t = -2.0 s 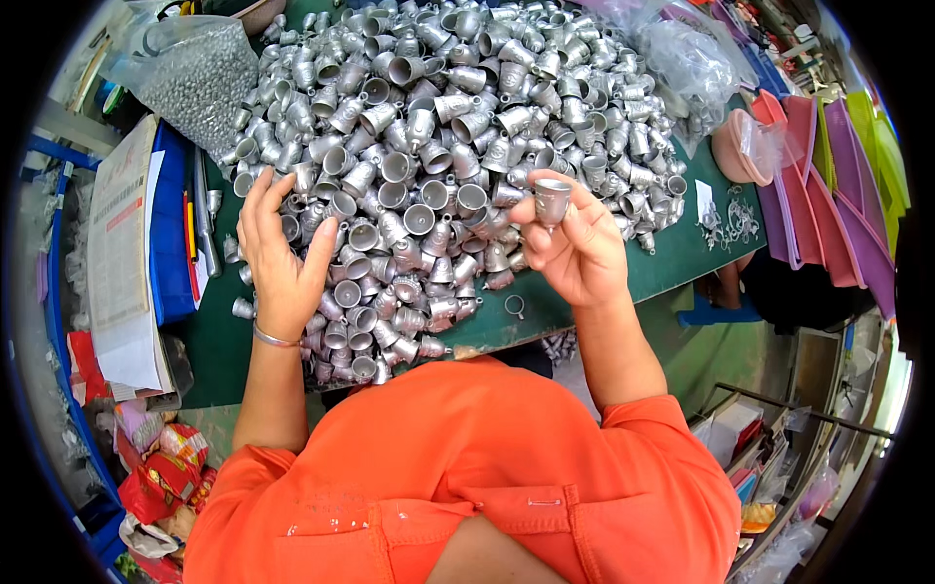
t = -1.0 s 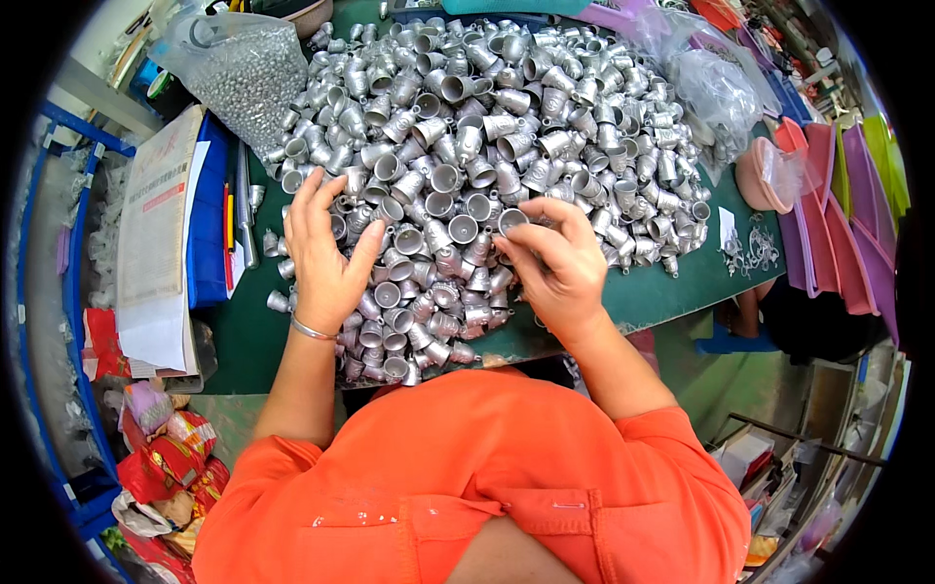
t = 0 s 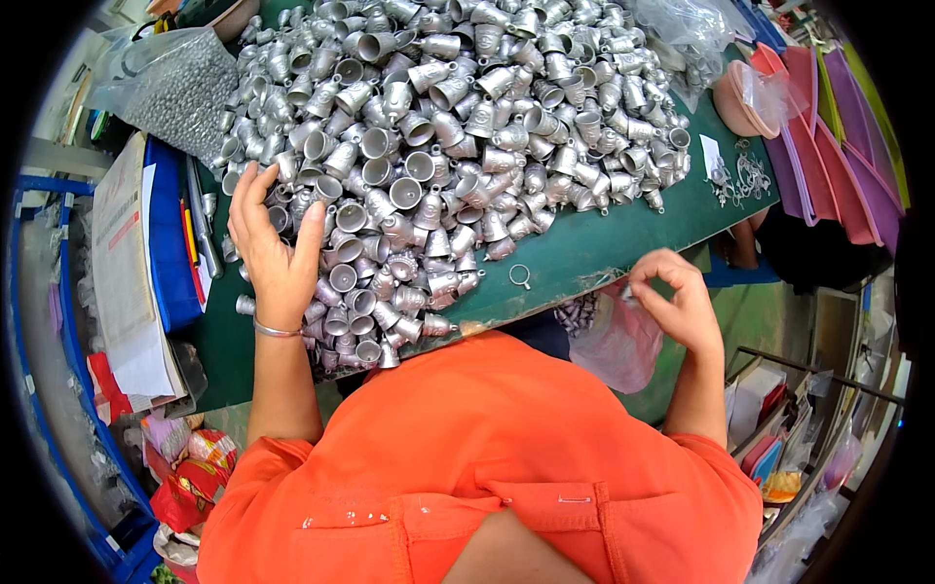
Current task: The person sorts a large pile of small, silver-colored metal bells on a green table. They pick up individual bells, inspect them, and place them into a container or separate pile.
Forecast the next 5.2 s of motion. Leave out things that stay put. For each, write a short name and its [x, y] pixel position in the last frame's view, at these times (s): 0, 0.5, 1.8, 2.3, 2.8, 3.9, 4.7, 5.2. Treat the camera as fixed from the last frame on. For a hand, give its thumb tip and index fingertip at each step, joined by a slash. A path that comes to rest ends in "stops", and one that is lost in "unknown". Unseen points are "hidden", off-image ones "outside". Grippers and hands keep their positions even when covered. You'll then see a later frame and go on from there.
small silver bell: hidden [493, 200] [548, 223] [565, 256] hidden hidden hidden hidden
small silver bell: hidden hidden [515, 218] [554, 221] [642, 308] hidden hidden hidden
right hand: [639, 287]/[640, 282] [491, 217]/[500, 197] [516, 234]/[518, 192] [569, 203]/[553, 216] [654, 291]/[643, 292] [486, 255]/[509, 241] [513, 271]/[533, 231] [499, 274]/[505, 245]

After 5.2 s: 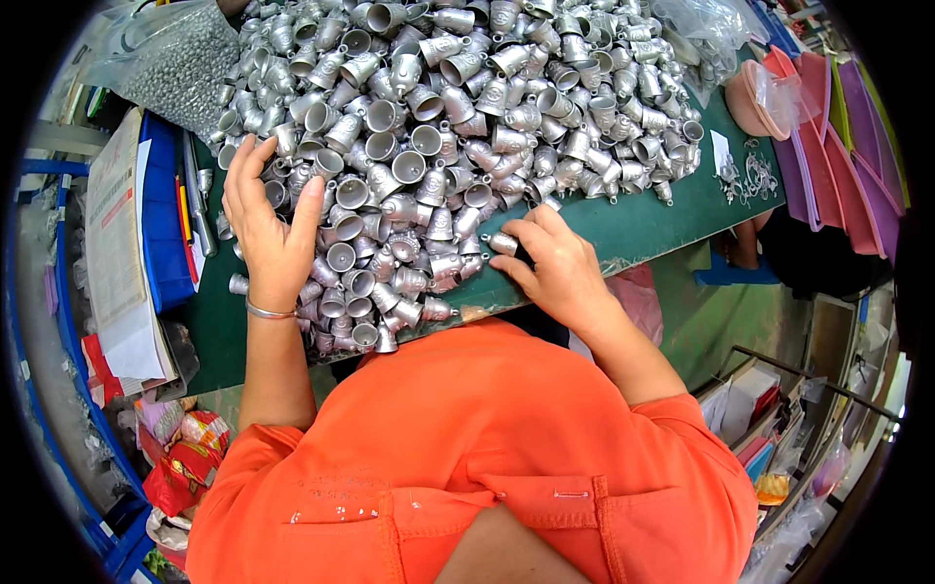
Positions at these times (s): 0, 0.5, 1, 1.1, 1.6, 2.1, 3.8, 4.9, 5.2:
small silver bell: [501, 244] [573, 218] hidden hidden hidden hidden hidden hidden hidden
metal key ring: [525, 261] [525, 261] [525, 261] [525, 261] [529, 245] [533, 228] hidden hidden hidden
left hand: [317, 180]/[270, 140] [315, 182]/[270, 139] [306, 180]/[266, 140] [306, 179]/[267, 140] [318, 181]/[270, 141] [323, 183]/[272, 143] [322, 188]/[275, 145] [336, 191]/[284, 150] [338, 192]/[288, 148]
right hand: [503, 260]/[511, 230] [588, 211]/[545, 200] [639, 292]/[640, 285] [591, 275]/[595, 270] [537, 214]/[548, 216] [542, 231]/[542, 229] [564, 119]/[564, 47] [548, 121]/[549, 112] [526, 230]/[531, 222]

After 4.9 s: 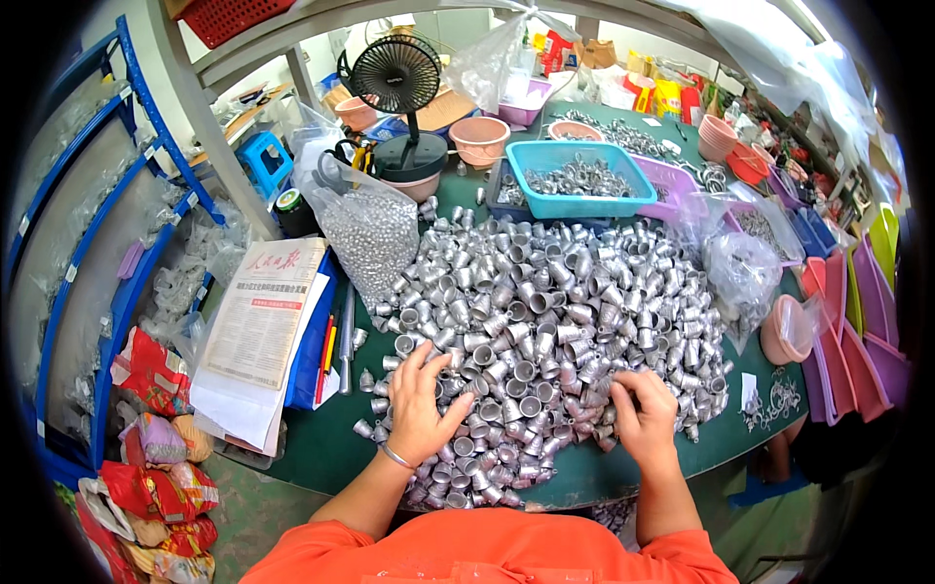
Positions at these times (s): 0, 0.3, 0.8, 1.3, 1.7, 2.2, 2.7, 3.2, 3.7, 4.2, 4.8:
small silver bell: hidden [573, 451] [590, 452] [580, 458] [595, 478] hidden hidden hidden hidden hidden hidden
small silver bell: hidden hidden hidden hidden hidden hidden hidden [592, 416] [594, 454] [577, 467] [579, 465]
right hand: [617, 385]/[619, 380] [586, 454]/[591, 449] [610, 458]/[609, 446] [581, 471]/[588, 452] [610, 480]/[586, 465] [646, 512]/[647, 521] [597, 422]/[604, 403] [588, 428]/[596, 404] [575, 464]/[578, 450] [573, 478]/[577, 459] [578, 476]/[583, 455]

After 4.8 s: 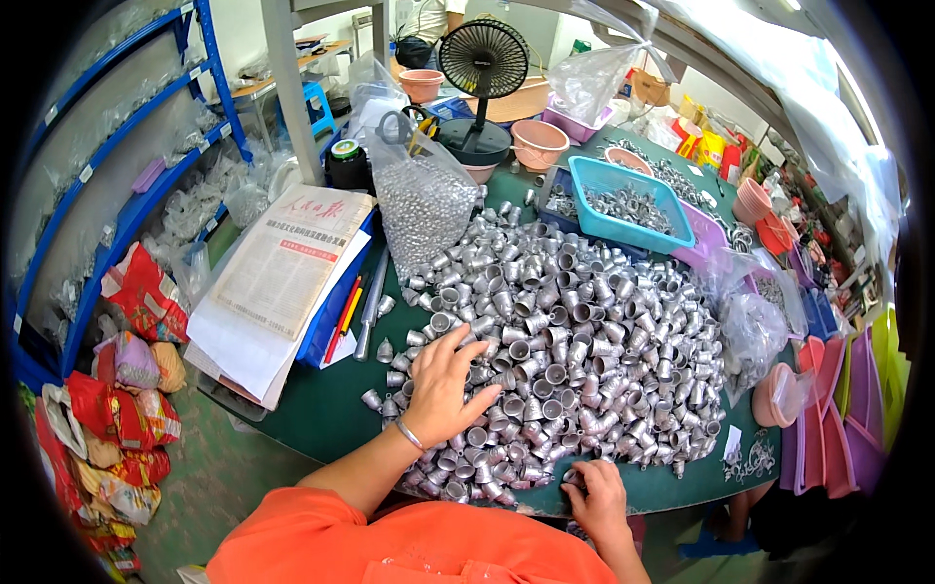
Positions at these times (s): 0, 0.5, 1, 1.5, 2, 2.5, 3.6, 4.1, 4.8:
small silver bell: [571, 477] [580, 474] [578, 477] [576, 469] [578, 460] [587, 462] hidden hidden hidden
right hand: [567, 488]/[578, 469] [579, 482]/[584, 464] [573, 486]/[578, 468] [573, 480]/[582, 461] [573, 473]/[585, 455] [585, 474]/[581, 447] [588, 478]/[587, 461] [598, 470]/[606, 456] [586, 489]/[598, 469]

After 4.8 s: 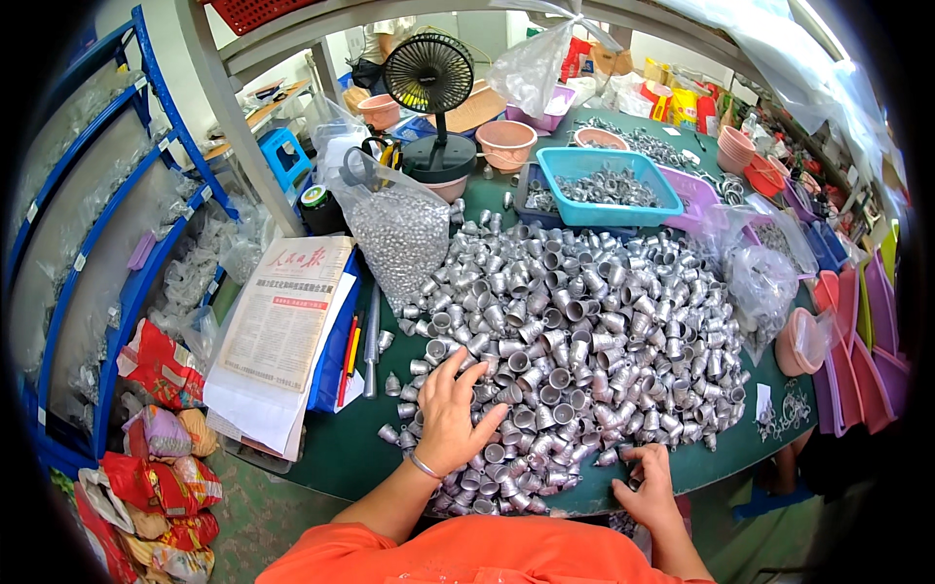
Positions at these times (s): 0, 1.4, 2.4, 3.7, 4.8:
small silver bell: hidden [628, 450] [641, 477] hidden hidden
small silver bell: [606, 457] [606, 457] [606, 457] [606, 457] [678, 503]
left hand: [502, 409]/[480, 365] [483, 394]/[471, 352] [481, 392]/[470, 351] [475, 388]/[465, 348] [487, 398]/[470, 352]
right hand: [620, 480]/[628, 458] [649, 472]/[640, 463] [660, 474]/[649, 448] [669, 514]/[673, 515] [686, 509]/[682, 492]

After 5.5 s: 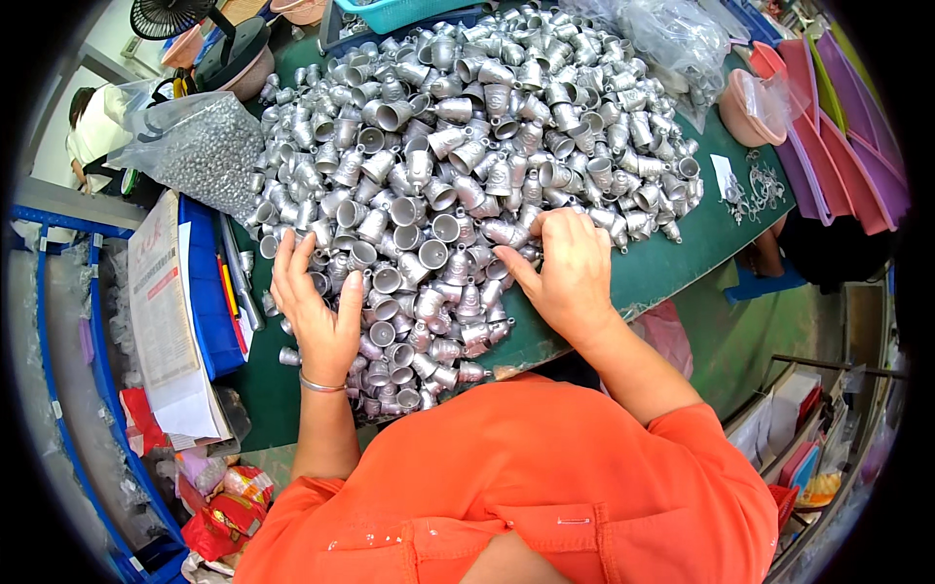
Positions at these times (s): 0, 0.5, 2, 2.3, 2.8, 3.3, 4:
small silver bell: hidden hidden [550, 314] [550, 314] [561, 302] [554, 304] [583, 291]
left hand: [352, 275]/[309, 235] [366, 278]/[317, 241] [354, 275]/[311, 236] [350, 274]/[303, 237] [351, 270]/[306, 231] [350, 268]/[307, 229] [389, 255]/[331, 220]
right hand: [507, 253]/[539, 232] [529, 234]/[547, 220] [709, 6]/[701, 4] [675, 35]/[664, 24] [553, 323]/[552, 293] [566, 313]/[556, 288] [589, 304]/[570, 279]

